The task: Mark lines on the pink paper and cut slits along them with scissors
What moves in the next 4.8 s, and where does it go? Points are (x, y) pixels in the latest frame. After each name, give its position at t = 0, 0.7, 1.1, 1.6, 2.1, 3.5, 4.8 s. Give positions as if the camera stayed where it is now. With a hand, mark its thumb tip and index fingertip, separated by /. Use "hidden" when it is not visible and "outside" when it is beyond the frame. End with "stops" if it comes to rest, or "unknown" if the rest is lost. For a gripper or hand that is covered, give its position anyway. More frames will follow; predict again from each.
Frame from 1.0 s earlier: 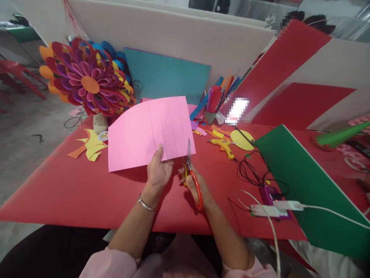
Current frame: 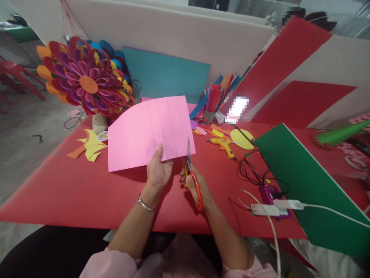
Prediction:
right hand: (187, 177)/(182, 176) (187, 177)/(183, 176) (186, 176)/(182, 176) (186, 175)/(181, 164) (186, 175)/(181, 165) (184, 174)/(181, 165) (181, 174)/(185, 160)

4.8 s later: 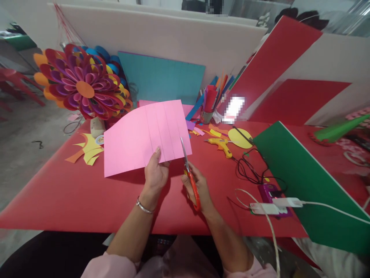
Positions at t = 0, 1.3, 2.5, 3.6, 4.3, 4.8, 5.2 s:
pink paper sheet with marked lines: (147, 137) (153, 139) stops
scissors with red and yellow handles: (188, 170) hidden (196, 169) stops
left hand: (159, 145)/(163, 142) (166, 148)/(171, 147) (171, 153)/(167, 150) stops

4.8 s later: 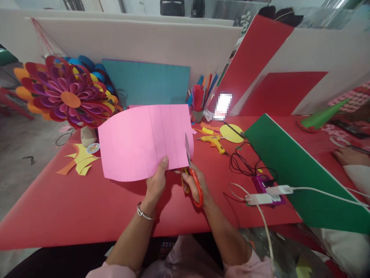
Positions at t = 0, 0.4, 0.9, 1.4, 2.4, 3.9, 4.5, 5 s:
pink paper sheet with marked lines: (146, 141) (146, 142) (145, 142) (146, 142) (146, 142) (155, 144) (156, 142) (144, 143)
right hand: (181, 173)/(181, 176) (181, 173)/(182, 176) (182, 173)/(182, 176) (182, 173)/(181, 175) (183, 173)/(182, 175) (184, 173)/(185, 173) (184, 169)/(185, 167) (185, 169)/(183, 158)

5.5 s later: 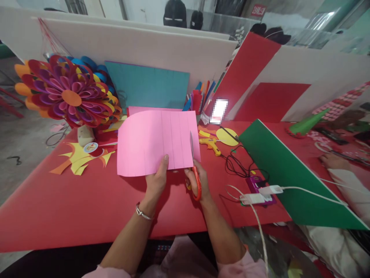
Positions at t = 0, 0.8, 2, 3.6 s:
pink paper sheet with marked lines: (156, 142) (142, 142) (151, 143) (147, 144)
left hand: (167, 154)/(160, 150) (174, 158)/(171, 160) (174, 158)/(174, 170) (176, 160)/(176, 173)

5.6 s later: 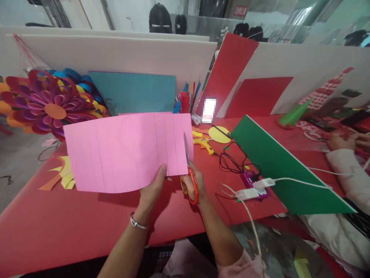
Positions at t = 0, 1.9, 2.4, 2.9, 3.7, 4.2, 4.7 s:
pink paper sheet with marked lines: (135, 151) (121, 166) (101, 182) (100, 183) (92, 188) (97, 186) (98, 186)
scissors with red and yellow handles: (188, 167) hidden (184, 177) (182, 176) (179, 175) stops
left hand: (167, 164)/(166, 174) (153, 179)/(145, 174) (150, 189)/(146, 184) (149, 191)/(143, 183) (146, 191)/(137, 181) (146, 192)/(138, 183) (146, 191)/(140, 186)

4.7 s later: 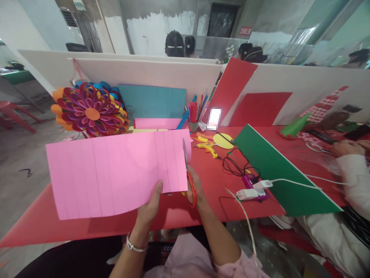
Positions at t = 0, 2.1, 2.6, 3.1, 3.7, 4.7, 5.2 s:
pink paper sheet with marked lines: (126, 172) (157, 175) (157, 172) (158, 176) (163, 181) (162, 188) (162, 189)
scissors with red and yellow handles: (187, 171) (185, 171) (190, 172) (193, 178) (197, 180) (196, 184) (197, 185)
left hand: (162, 180)/(156, 176) (164, 146)/(165, 144) (180, 144)/(172, 147) (183, 143)/(171, 147) (183, 147)/(177, 151) (182, 153)/(177, 156) (182, 154)/(175, 158)
right hand: (180, 175)/(179, 176) (183, 177)/(178, 170) (185, 178)/(185, 181) (186, 185)/(184, 183) (188, 185)/(185, 182) (187, 185)/(186, 188) (186, 187)/(183, 185)

